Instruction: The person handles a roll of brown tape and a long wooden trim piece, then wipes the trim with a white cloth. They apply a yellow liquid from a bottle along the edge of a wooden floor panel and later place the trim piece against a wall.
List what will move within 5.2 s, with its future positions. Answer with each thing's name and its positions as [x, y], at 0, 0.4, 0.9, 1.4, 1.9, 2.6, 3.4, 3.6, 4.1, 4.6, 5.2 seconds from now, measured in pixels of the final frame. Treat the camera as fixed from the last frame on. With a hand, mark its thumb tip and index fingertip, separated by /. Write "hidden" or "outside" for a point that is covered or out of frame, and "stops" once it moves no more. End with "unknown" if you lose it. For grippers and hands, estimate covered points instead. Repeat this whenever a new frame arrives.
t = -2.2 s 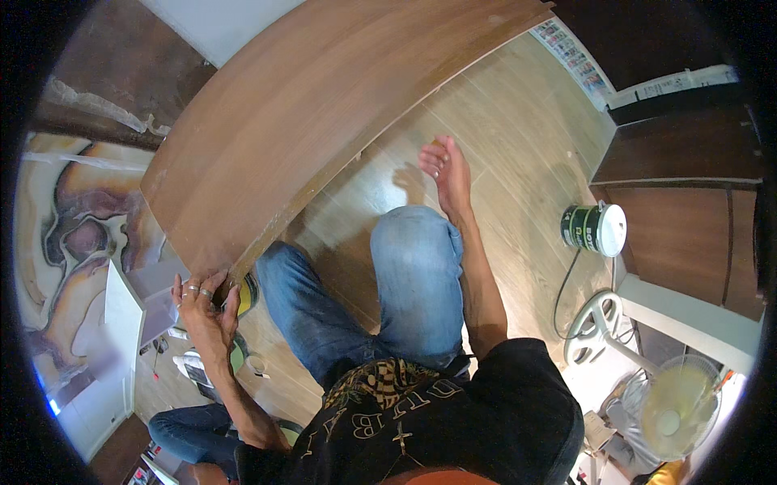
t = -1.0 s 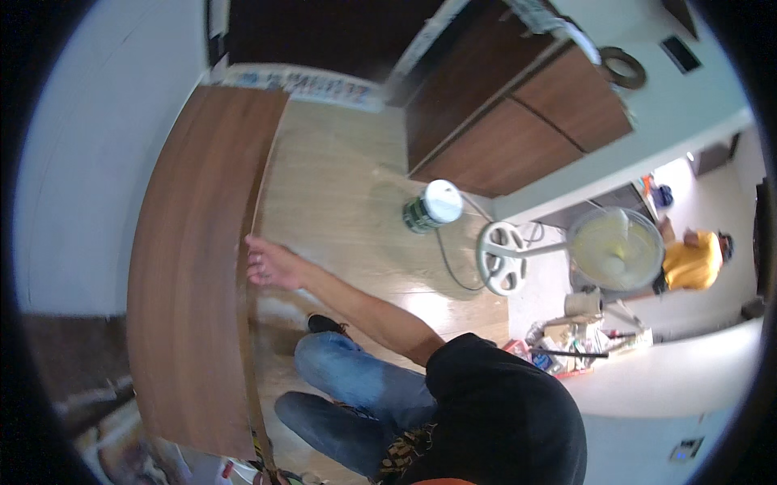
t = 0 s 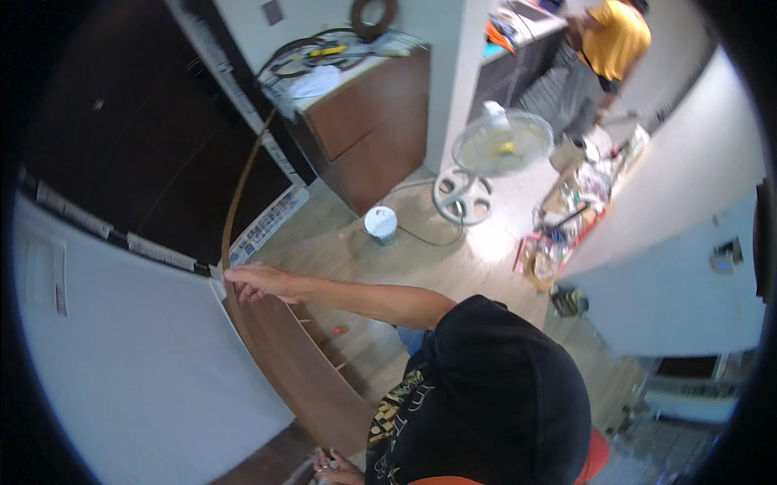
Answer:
long brown wood-grain trim strip: [228, 279] [257, 248] [338, 277] [441, 290] [498, 306] [360, 300] [271, 345] [244, 332] [217, 250] [261, 196] [424, 201]
left hand: [329, 452]/[319, 450] [301, 407]/[293, 400] [333, 336]/[329, 326] [366, 347]/[363, 337] [351, 391]/[346, 380] [319, 405]/[307, 398] [375, 454]/[366, 459] [366, 443]/[359, 450] [312, 394]/[303, 398] [270, 337]/[262, 333] [279, 289]/[275, 281]
right hand: [226, 275]/[227, 287] [272, 258]/[262, 265] [372, 299]/[352, 304] [502, 316]/[473, 308] [557, 318]/[536, 313] [387, 272]/[361, 258] [242, 318]/[239, 326] [222, 305]/[230, 315] [197, 244]/[190, 243] [226, 202]/[229, 189] [439, 234]/[441, 210]

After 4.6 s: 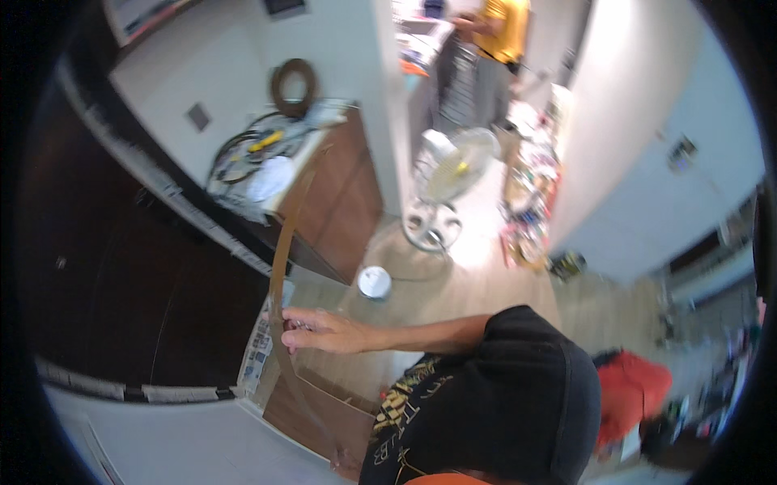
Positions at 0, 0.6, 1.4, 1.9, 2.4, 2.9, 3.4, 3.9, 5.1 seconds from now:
long brown wood-grain trim strip: [276, 315] [425, 253] [592, 239] [604, 251] [620, 254] [665, 240] [693, 232] [700, 229] [718, 152]
left hand: [340, 433]/[329, 434] [325, 388]/[316, 382] [448, 321]/[446, 314] [479, 290]/[480, 283] [502, 286]/[503, 278] [577, 265]/[576, 258] [627, 254]/[627, 248] [651, 261]/[651, 255] [707, 200]/[706, 196]
right hand: [281, 345]/[264, 328] [480, 279]/[464, 259] [633, 254]/[619, 247] [647, 258]/[636, 252] [664, 256]/[654, 252] [694, 244]/[687, 239] [715, 232]/[709, 230] [720, 227]/[714, 224] [723, 132]/[719, 132]

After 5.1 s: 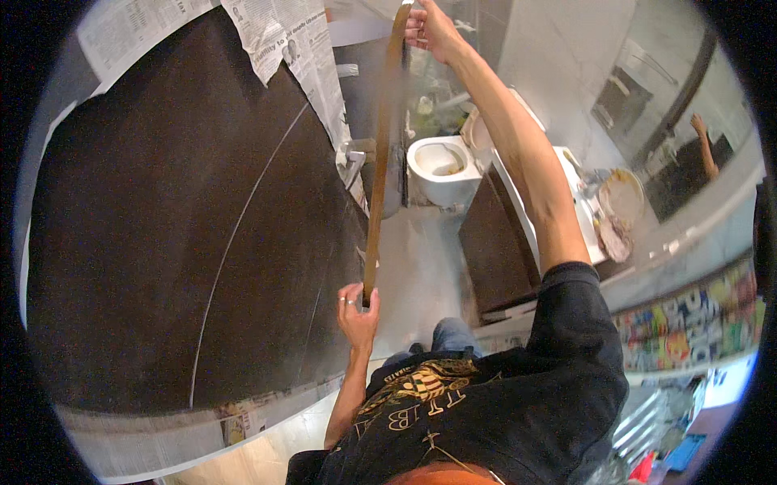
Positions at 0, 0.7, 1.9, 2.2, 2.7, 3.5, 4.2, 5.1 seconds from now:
long brown wood-grain trim strip: [388, 91] [346, 43] [347, 72] [334, 72] [311, 75] [307, 74] [307, 70] [307, 95]
left hand: [375, 292]/[363, 286] [384, 137]/[373, 134] [385, 134]/[373, 136] [362, 122]/[350, 124] [342, 120]/[324, 112] [388, 62]/[374, 45] [377, 61]/[376, 53] [409, 119]/[406, 109]
right hand: outside/[409, 14] outside [351, 22]/[350, 37] [334, 18]/[329, 31] [322, 20]/[316, 33] [336, 24]/[334, 36] [352, 16]/[349, 24] [325, 23]/[314, 36]

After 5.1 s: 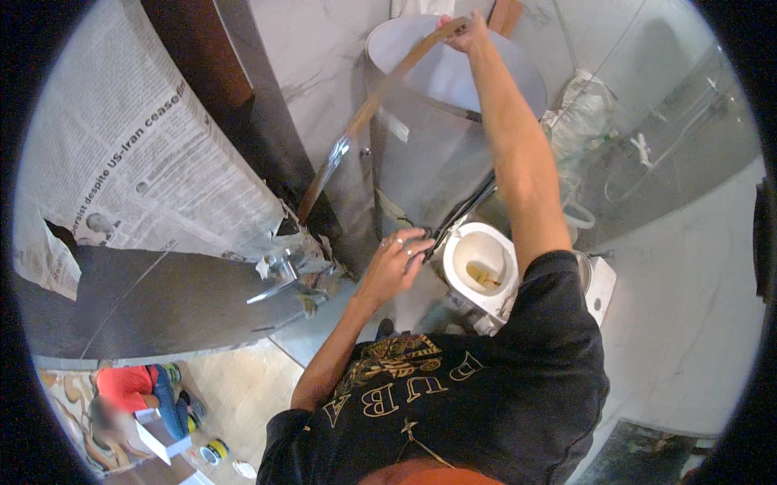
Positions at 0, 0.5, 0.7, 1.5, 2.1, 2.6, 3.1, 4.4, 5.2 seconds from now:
long brown wood-grain trim strip: [382, 91] [431, 98] [464, 118] [415, 130] [428, 138] [438, 158] hidden hidden hidden
left hand: [423, 258]/[433, 242] [434, 288]/[445, 275] [443, 303]/[453, 292] [409, 334]/[418, 324] [385, 341]/[393, 330] [321, 357]/[322, 342] [238, 390]/[236, 380] [123, 323]/[123, 314] [89, 267]/[91, 263]
right hand: [476, 10]/[454, 18] [513, 8]/[489, 16] [526, 17]/[501, 26] [502, 38]/[471, 42] [504, 45]/[498, 66] [548, 60]/[570, 57] [395, 319]/[402, 324] [167, 301]/[169, 303] [131, 242]/[134, 242]

